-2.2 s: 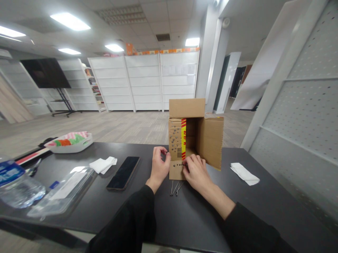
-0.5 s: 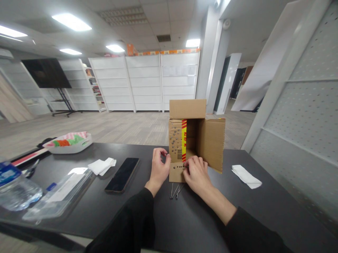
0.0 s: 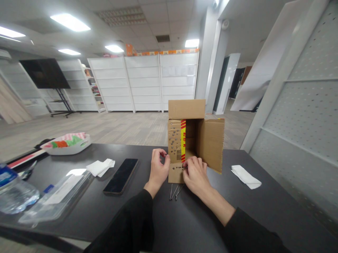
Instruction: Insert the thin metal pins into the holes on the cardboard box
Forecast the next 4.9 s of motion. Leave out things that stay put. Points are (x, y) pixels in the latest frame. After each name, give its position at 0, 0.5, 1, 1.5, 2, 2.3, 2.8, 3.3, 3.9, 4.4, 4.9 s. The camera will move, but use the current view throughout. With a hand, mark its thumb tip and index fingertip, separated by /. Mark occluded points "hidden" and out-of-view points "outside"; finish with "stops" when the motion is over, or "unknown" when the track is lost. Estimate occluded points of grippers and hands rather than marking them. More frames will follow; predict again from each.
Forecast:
thin metal pin: hidden (183, 166) (181, 166) (178, 178) (174, 191) (174, 194) hidden hidden hidden hidden hidden
left hand: (166, 156)/(166, 155) (166, 156)/(166, 155) (166, 156)/(165, 155) (166, 156)/(165, 155) (166, 156)/(165, 156) (166, 156)/(166, 155) (166, 156)/(166, 155) (166, 156)/(166, 155) (166, 156)/(166, 155) (166, 156)/(165, 155) (158, 159)/(156, 157)
right hand: (188, 170)/(185, 168) (187, 170)/(185, 169) (184, 168)/(183, 168) (182, 180)/(180, 180) (182, 194)/(178, 193) (182, 197)/(178, 195) (181, 200)/(176, 199) (181, 200)/(175, 199) (180, 199)/(175, 197) (181, 174)/(180, 177) (186, 166)/(184, 168)

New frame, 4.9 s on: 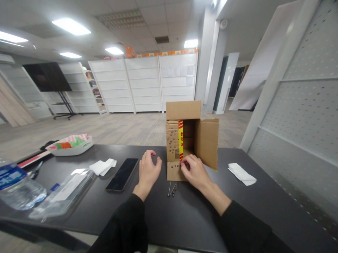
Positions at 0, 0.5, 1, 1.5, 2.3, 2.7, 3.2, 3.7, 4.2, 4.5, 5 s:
black smartphone: (123, 174) (124, 172) (125, 172) (130, 173) (128, 175) (129, 176) (132, 172) (142, 154) (151, 154) stops
left hand: (157, 158)/(155, 156) (135, 169)/(123, 167) (133, 169)/(123, 165) (134, 173)/(127, 162) (137, 174)/(128, 175) (132, 170)/(133, 175) (130, 166)/(135, 168) (139, 154)/(147, 149) (157, 169)/(149, 151) (160, 170)/(151, 151) (160, 170)/(151, 151)

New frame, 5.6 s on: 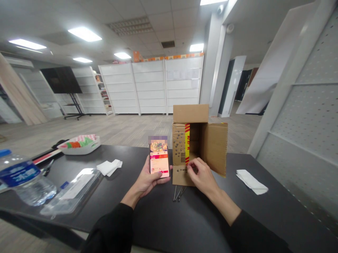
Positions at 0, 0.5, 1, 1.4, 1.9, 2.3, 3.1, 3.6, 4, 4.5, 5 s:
black smartphone: (160, 159) (158, 158) (158, 159) (156, 157) (155, 158) (156, 159) (156, 159) (155, 159) (155, 159) (156, 160) (153, 166)
left hand: (165, 172)/(157, 154) (165, 172)/(156, 154) (161, 173)/(155, 152) (166, 172)/(156, 154) (156, 165)/(153, 151) (156, 164)/(153, 151) (161, 167)/(155, 153) (162, 165)/(155, 155) (161, 165)/(155, 154) (157, 163)/(154, 153) (147, 157)/(158, 158)

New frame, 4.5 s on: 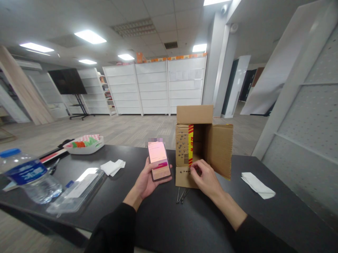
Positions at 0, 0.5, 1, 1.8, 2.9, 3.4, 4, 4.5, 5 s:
black smartphone: (159, 161) (156, 167) (155, 167) (156, 168) (157, 162) (157, 161) (159, 162) stops
left hand: (160, 164)/(157, 153) (151, 158)/(161, 158) (149, 157)/(159, 158) (163, 165)/(158, 160) (149, 158)/(159, 154) stops

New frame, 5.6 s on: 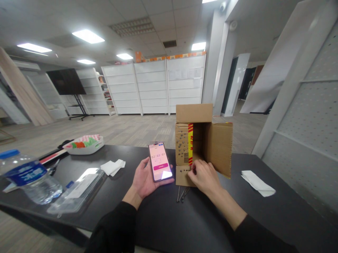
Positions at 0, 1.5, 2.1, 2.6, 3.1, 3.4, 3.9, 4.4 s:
black smartphone: (160, 162) (154, 163) (155, 164) (144, 168) (140, 171) (139, 172) (141, 170) (134, 175)
left hand: (152, 158)/(162, 154) (148, 156)/(160, 155) (149, 157)/(161, 158) (144, 161)/(145, 157) (140, 164)/(140, 161) (146, 164)/(140, 161) (151, 171)/(142, 163) (166, 163)/(166, 156)

